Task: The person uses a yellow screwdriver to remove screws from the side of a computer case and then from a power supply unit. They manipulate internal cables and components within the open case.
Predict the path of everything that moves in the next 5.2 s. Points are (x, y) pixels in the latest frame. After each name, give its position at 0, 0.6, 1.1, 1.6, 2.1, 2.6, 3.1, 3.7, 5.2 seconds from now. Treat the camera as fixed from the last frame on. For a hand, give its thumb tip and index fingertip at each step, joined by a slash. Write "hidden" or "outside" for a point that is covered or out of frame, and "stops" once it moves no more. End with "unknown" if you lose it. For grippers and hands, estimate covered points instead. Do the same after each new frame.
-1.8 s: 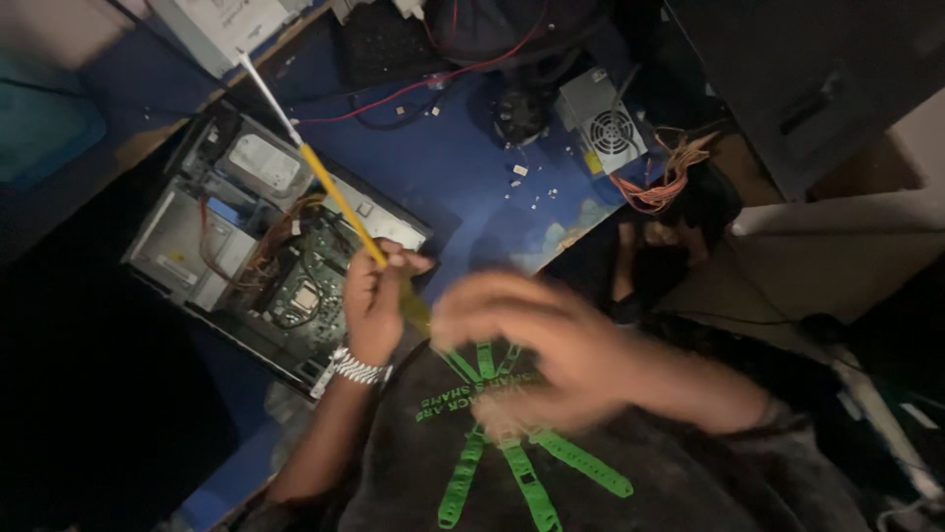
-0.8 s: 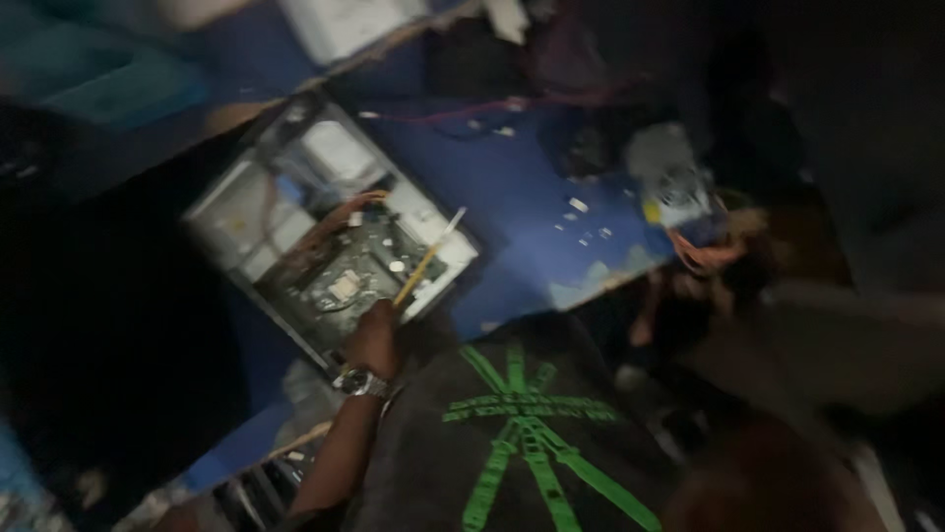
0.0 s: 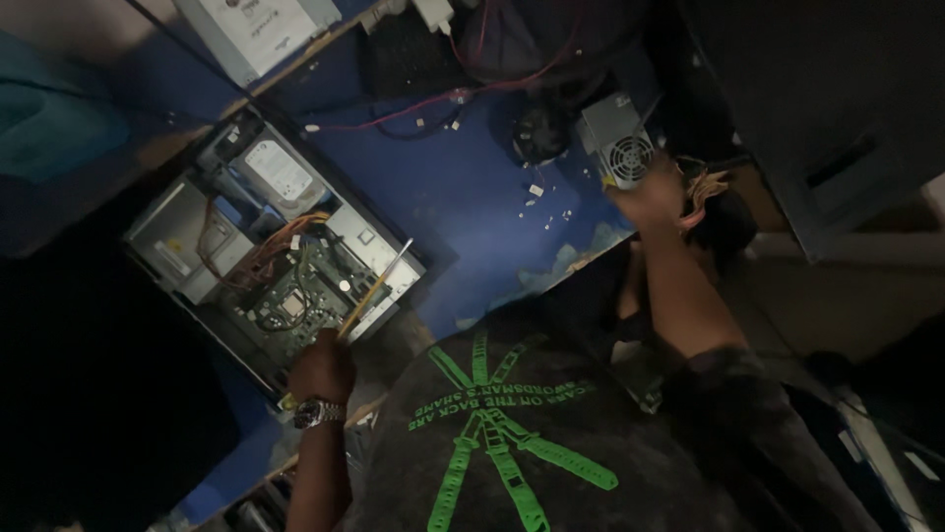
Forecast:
yellow screwdriver: (351, 322) (337, 319) (348, 341) (364, 375) (369, 366) (390, 360) (393, 360) (419, 359) (466, 373)
grey power supply unit with fan grille and cables: (620, 143) (670, 208) (506, 351) (429, 361) (427, 348) (425, 350) (428, 361) stops
left hand: (345, 343)/(335, 338) (354, 347)/(329, 334) (356, 367)/(347, 362) (369, 400)/(358, 387) (371, 390)/(367, 380) (386, 387)/(386, 380) (388, 388)/(388, 383) (400, 378)/(412, 371) (461, 373)/(464, 356)
right hand: (601, 187)/(660, 137) (651, 255)/(721, 219) (518, 389)/(551, 343) (469, 372)/(452, 326) (462, 368)/(457, 311) (479, 324)/(482, 304) (483, 303)/(482, 296) (536, 351)/(532, 341) (444, 411)/(443, 383)

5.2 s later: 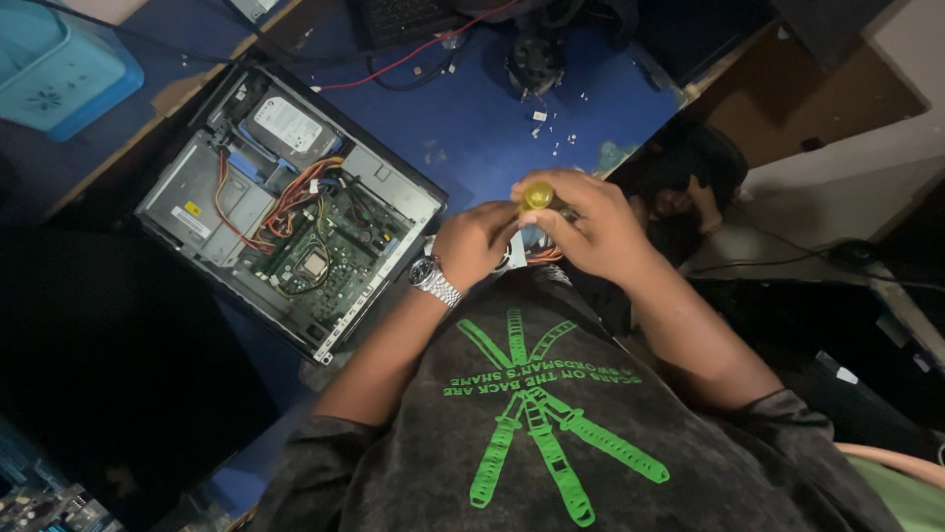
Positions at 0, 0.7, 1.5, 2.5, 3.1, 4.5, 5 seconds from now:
yellow screwdriver: (534, 199) (536, 207) (522, 190) (522, 181) (518, 183) (512, 194) (516, 188)
grey power supply unit with fan grille and cables: (499, 248) (499, 247) (476, 249) stops
left hand: (524, 222)/(522, 209) (519, 219)/(511, 214) (500, 254)/(480, 239) (513, 273)/(510, 267) (490, 272)/(484, 265) stops
right hand: (527, 213)/(520, 187) (523, 216)/(512, 197) (526, 183)/(527, 190) (577, 147)/(558, 145) (568, 148)/(539, 183) (537, 180)/(523, 186) (550, 186)/(537, 166)

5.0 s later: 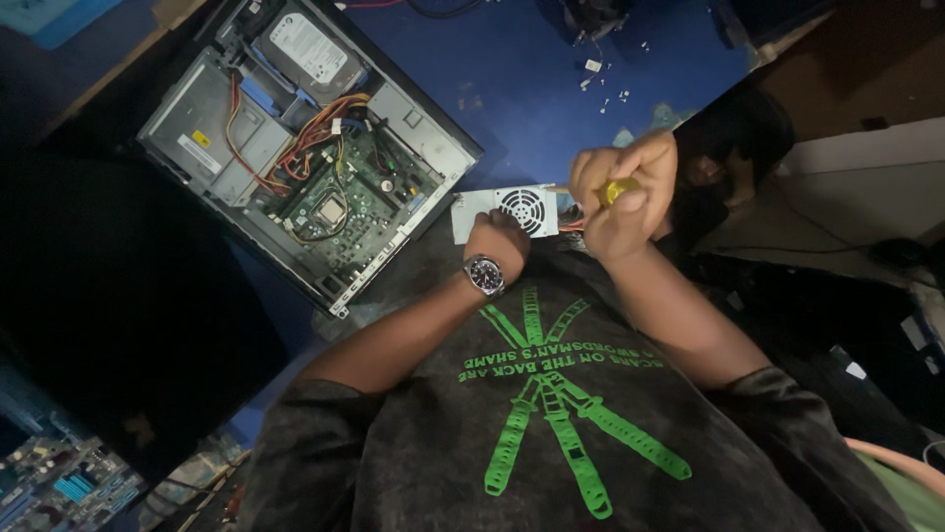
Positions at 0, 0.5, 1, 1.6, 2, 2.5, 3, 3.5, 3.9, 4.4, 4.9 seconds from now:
yellow screwdriver: (594, 192) (599, 177) (598, 166) (597, 169) (584, 158) (612, 169) (613, 133) (645, 118) (624, 132) (594, 169) (560, 177)
grey power supply unit with fan grille and cables: (505, 213) (504, 212) (503, 211) (502, 211) (501, 210) (511, 207) (545, 179) (555, 159) (548, 170) (555, 164) (522, 192)
left hand: (517, 243)/(511, 242) (509, 236)/(506, 235) (511, 243)/(506, 234) (511, 245)/(505, 232) (507, 244)/(504, 227) (523, 225)/(518, 200) (591, 164)/(589, 143) (609, 153)/(608, 135) (583, 156)/(575, 141) (589, 163)/(607, 149) (578, 168)/(580, 158)
right hand: (638, 201)/(619, 167) (661, 186)/(608, 149) (678, 127)/(610, 158) (671, 131)/(605, 147) (648, 123)/(585, 142) (595, 186)/(613, 151) (649, 127)/(609, 116) (688, 98)/(652, 126) (697, 123)/(636, 121) (645, 54)/(611, 78) (564, 188)/(556, 167)

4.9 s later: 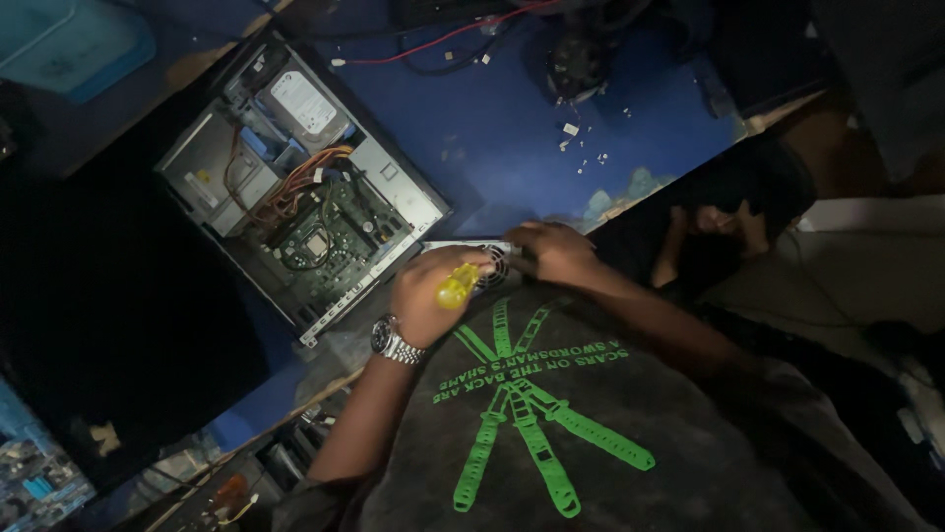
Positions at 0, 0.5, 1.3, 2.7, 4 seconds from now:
yellow screwdriver: (467, 278) (447, 275) (420, 279) (433, 308) (407, 347)
left hand: (486, 270)/(486, 263) (471, 270)/(467, 259) (447, 271)/(443, 264) (458, 304)/(449, 298) (439, 290)/(447, 268)
right hand: (512, 262)/(507, 241) (540, 261)/(535, 256) (622, 146)/(625, 139) (640, 212)/(644, 206) (402, 363)/(402, 349)

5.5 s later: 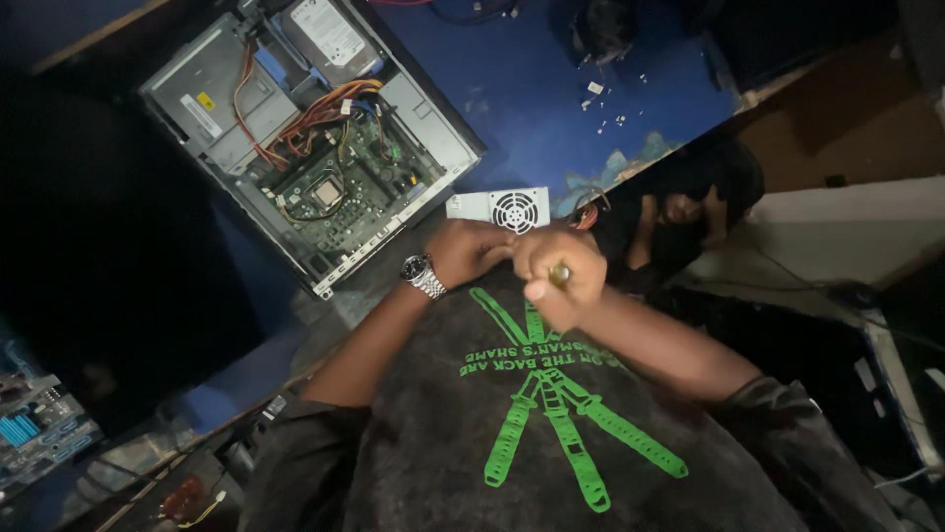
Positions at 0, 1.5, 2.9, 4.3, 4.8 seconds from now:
yellow screwdriver: (543, 266) (537, 253) (538, 241) (521, 238) (470, 237)
left hand: (513, 254)/(516, 243) (511, 253)/(504, 245) (516, 248)/(514, 235) (512, 242)/(509, 230) (501, 233)/(475, 228)
right hand: (529, 278)/(540, 273) (499, 279)/(523, 264) (537, 234)/(538, 251) (583, 223)/(530, 218) (505, 252)/(504, 232)

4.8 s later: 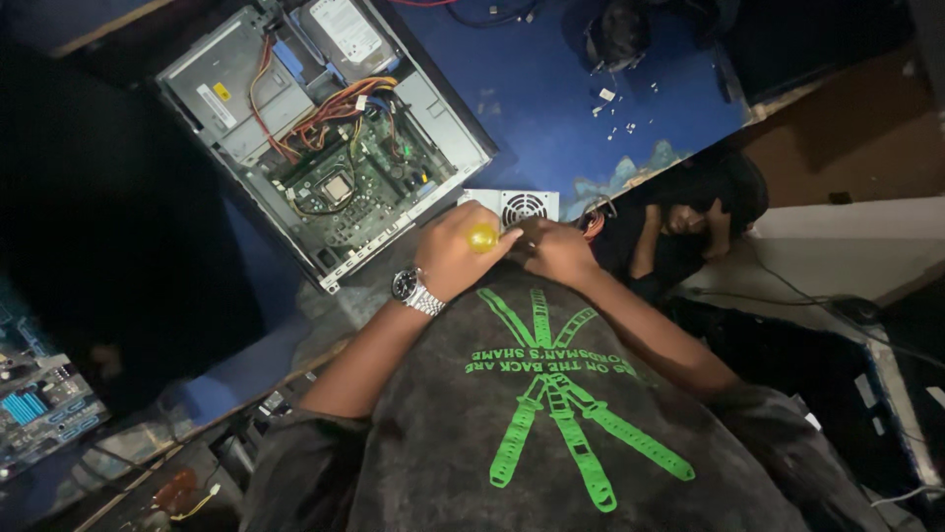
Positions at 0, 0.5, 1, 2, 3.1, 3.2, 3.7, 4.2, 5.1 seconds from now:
yellow screwdriver: (484, 236) (463, 241) (411, 232) (523, 204) (606, 231) (607, 230) (608, 240) (613, 252) (592, 251)
left hand: (516, 234)/(490, 228) (504, 233)/(471, 239) (441, 228)/(434, 219) (542, 224)/(540, 205) (566, 248)/(584, 223) (568, 245)/(586, 220) (578, 257)/(569, 232) (506, 218)/(522, 195) (504, 216)/(516, 195)
right hand: (515, 254)/(514, 234) (512, 243)/(514, 231) (648, 137)/(653, 130) (579, 242)/(591, 175) (600, 242)/(615, 201) (599, 243)/(614, 202) (624, 253)/(610, 218) (630, 258)/(601, 255) (618, 260)/(595, 240)

